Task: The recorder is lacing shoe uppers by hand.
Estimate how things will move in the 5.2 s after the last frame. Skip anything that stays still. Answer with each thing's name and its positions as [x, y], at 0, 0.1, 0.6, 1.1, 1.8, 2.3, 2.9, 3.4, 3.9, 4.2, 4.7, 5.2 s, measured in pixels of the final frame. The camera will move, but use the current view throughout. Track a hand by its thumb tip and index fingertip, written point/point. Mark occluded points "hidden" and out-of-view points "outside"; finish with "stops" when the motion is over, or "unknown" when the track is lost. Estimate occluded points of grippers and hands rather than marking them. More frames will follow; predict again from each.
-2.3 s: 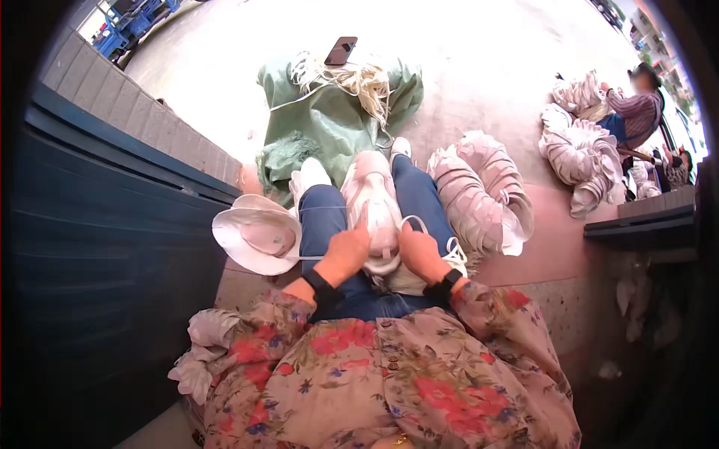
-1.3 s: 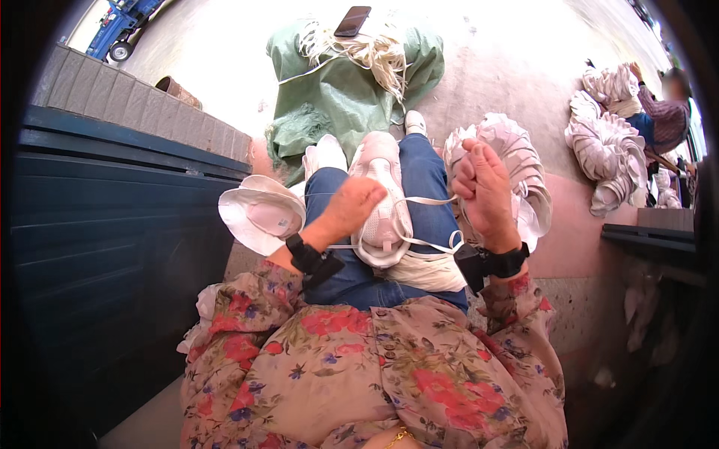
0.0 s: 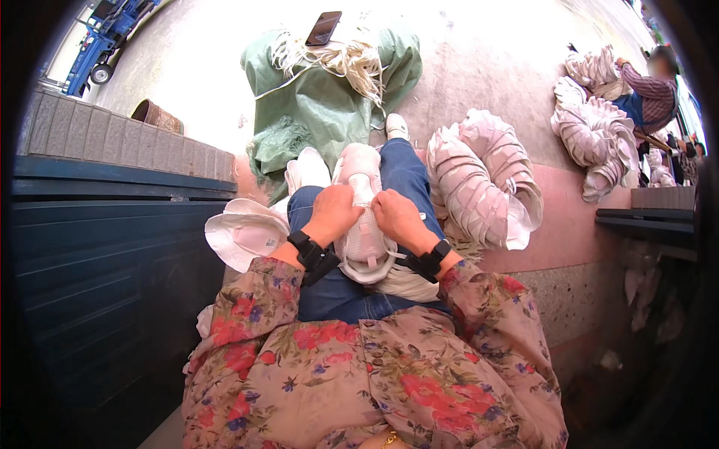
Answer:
white flat shoelace: [363, 205] [363, 206] [362, 203] [362, 203] [358, 204] [359, 200] [360, 202] [363, 203] [379, 227] [363, 209] [362, 204] [357, 206]
left hand: [361, 209]/[348, 204] [361, 209]/[348, 204] [359, 206]/[349, 199] [359, 208]/[349, 202] [348, 201]/[344, 191] [349, 209]/[348, 210] [333, 203]/[333, 194] [252, 152]/[258, 142] [64, 249]/[70, 257] [165, 198]/[166, 192] [338, 210]/[339, 210] [333, 208]/[332, 208]
right hand: [376, 204]/[378, 206] [376, 204]/[378, 206] [370, 204]/[374, 205] [374, 202]/[378, 205] [371, 204]/[369, 200] [368, 202]/[363, 194] [376, 206]/[376, 189] [420, 198]/[415, 194] [666, 210]/[668, 201] [553, 160]/[546, 154] [385, 209]/[385, 210] [378, 210]/[379, 210]

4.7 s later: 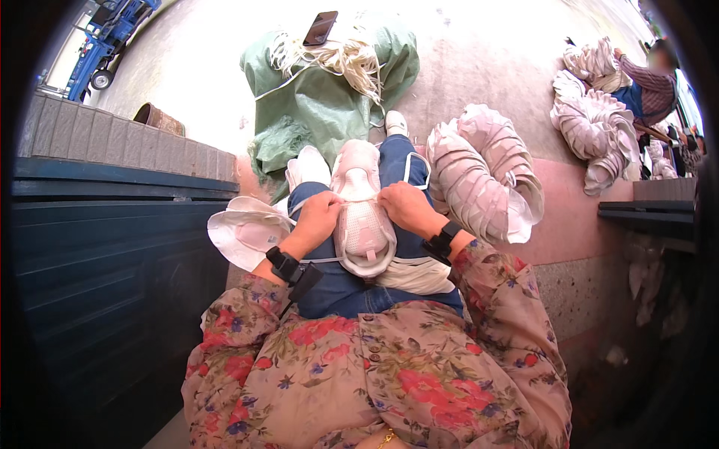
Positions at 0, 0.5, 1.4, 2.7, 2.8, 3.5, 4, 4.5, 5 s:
left hand: [337, 205]/[338, 206] [332, 204]/[331, 204] [342, 201]/[339, 201] [343, 215]/[346, 211] [343, 215]/[346, 211] [345, 213]/[348, 211] [387, 246]/[387, 240] [359, 211]/[360, 213] [355, 210]/[357, 210]
right hand: [383, 204]/[384, 205] [376, 205]/[377, 205] [382, 201]/[382, 201] [380, 221]/[375, 215] [377, 217]/[376, 213] [356, 217]/[359, 214] [400, 214]/[397, 217] [375, 208]/[367, 200] [376, 198]/[367, 195]

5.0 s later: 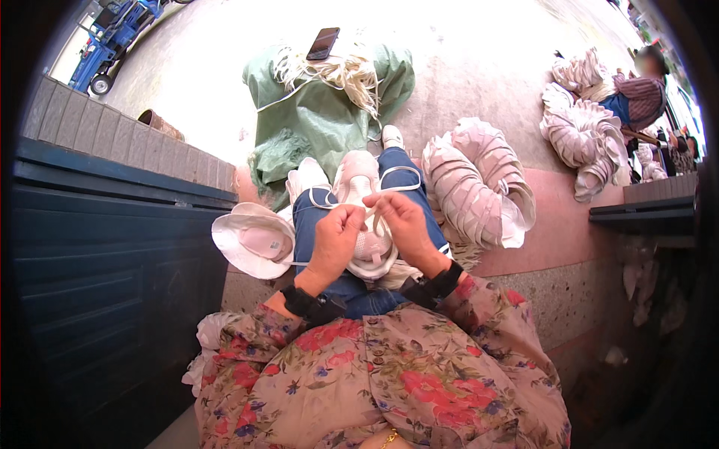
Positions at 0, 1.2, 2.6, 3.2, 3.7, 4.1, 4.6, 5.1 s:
white flat shoelace: [370, 209] [450, 180] [407, 212] [407, 215] [392, 225] stops
left hand: [359, 211]/[361, 212] [373, 196]/[373, 192] [366, 194]/[364, 194] [381, 200]/[366, 199] [356, 193]/[350, 192] [349, 204]/[355, 195] [342, 201]/[348, 188] [365, 208]/[364, 204]

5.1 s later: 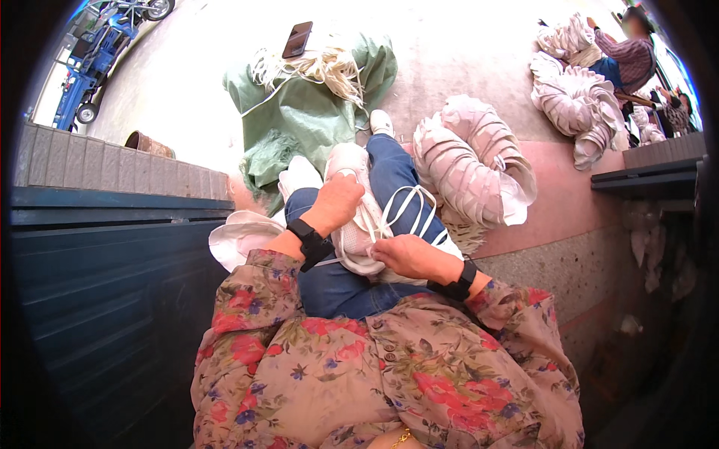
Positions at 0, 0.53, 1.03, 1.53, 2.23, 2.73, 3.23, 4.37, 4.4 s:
white flat shoelace: [383, 217] [389, 216] [384, 217] [381, 213] [371, 209] [373, 181] [344, 200] [352, 205] [352, 205]
left hand: [359, 201]/[357, 197] [359, 188]/[351, 187] [337, 199]/[335, 199] [338, 193]/[335, 193] [324, 197]/[325, 197] [326, 170]/[329, 169] [205, 172]/[209, 175] [327, 218]/[327, 216] [326, 218]/[327, 216]
right hand: [377, 257]/[379, 255] [372, 252]/[373, 249] [408, 232]/[402, 228] [377, 244]/[374, 240] [378, 245]/[364, 243] unknown

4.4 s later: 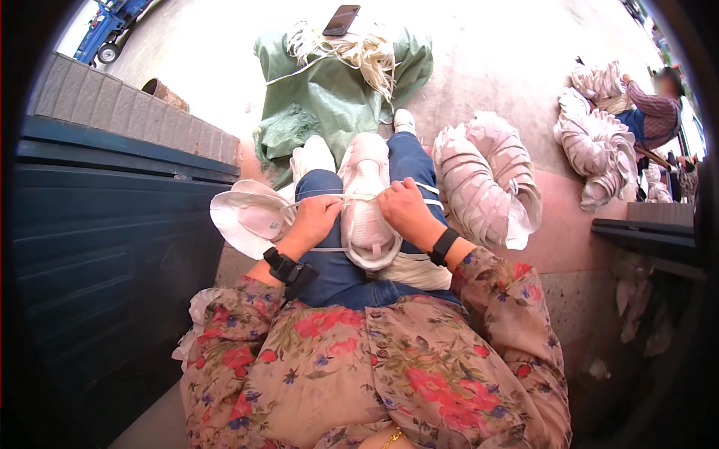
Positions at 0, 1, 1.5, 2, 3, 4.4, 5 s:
white flat shoelace: [366, 198] [370, 196] [369, 201] [382, 196] [395, 203] [387, 201] [388, 197]
left hand: [339, 205]/[339, 203] [355, 210]/[346, 205] [344, 209]/[344, 210] [373, 202]/[370, 198] [368, 186]/[366, 183] [353, 185]/[358, 178] [358, 156]/[365, 172]
right hand: [390, 207]/[389, 204] [386, 210]/[393, 205] [394, 207]/[393, 205] [390, 208]/[389, 200] [663, 137]/[663, 169] unknown

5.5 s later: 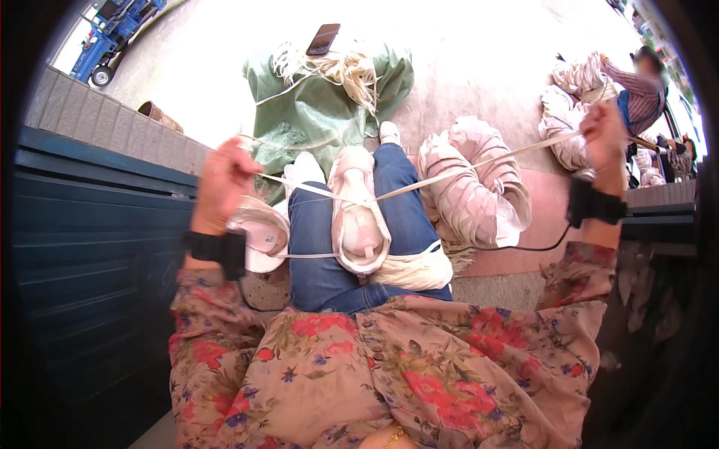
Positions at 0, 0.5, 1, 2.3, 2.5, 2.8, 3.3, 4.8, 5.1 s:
white flat shoelace: [362, 201] [356, 209] [350, 212] [355, 211] [366, 206] [363, 202] [387, 211] [371, 214] [346, 211]
left hand: [223, 148]/[233, 148] [270, 201]/[279, 199] [322, 223]/[323, 225] [338, 228]/[333, 222] [354, 215]/[353, 212] [351, 200]/[346, 198] [369, 203]/[365, 201] [326, 227]/[324, 227] [307, 214]/[306, 206]
right hand: [594, 99]/[590, 107] [386, 212]/[389, 214] [378, 218]/[377, 216] [379, 222]/[382, 218] [378, 219]/[376, 215] [377, 222]/[374, 217] [668, 131]/[667, 166] [342, 228]/[344, 227] [376, 194]/[381, 206]

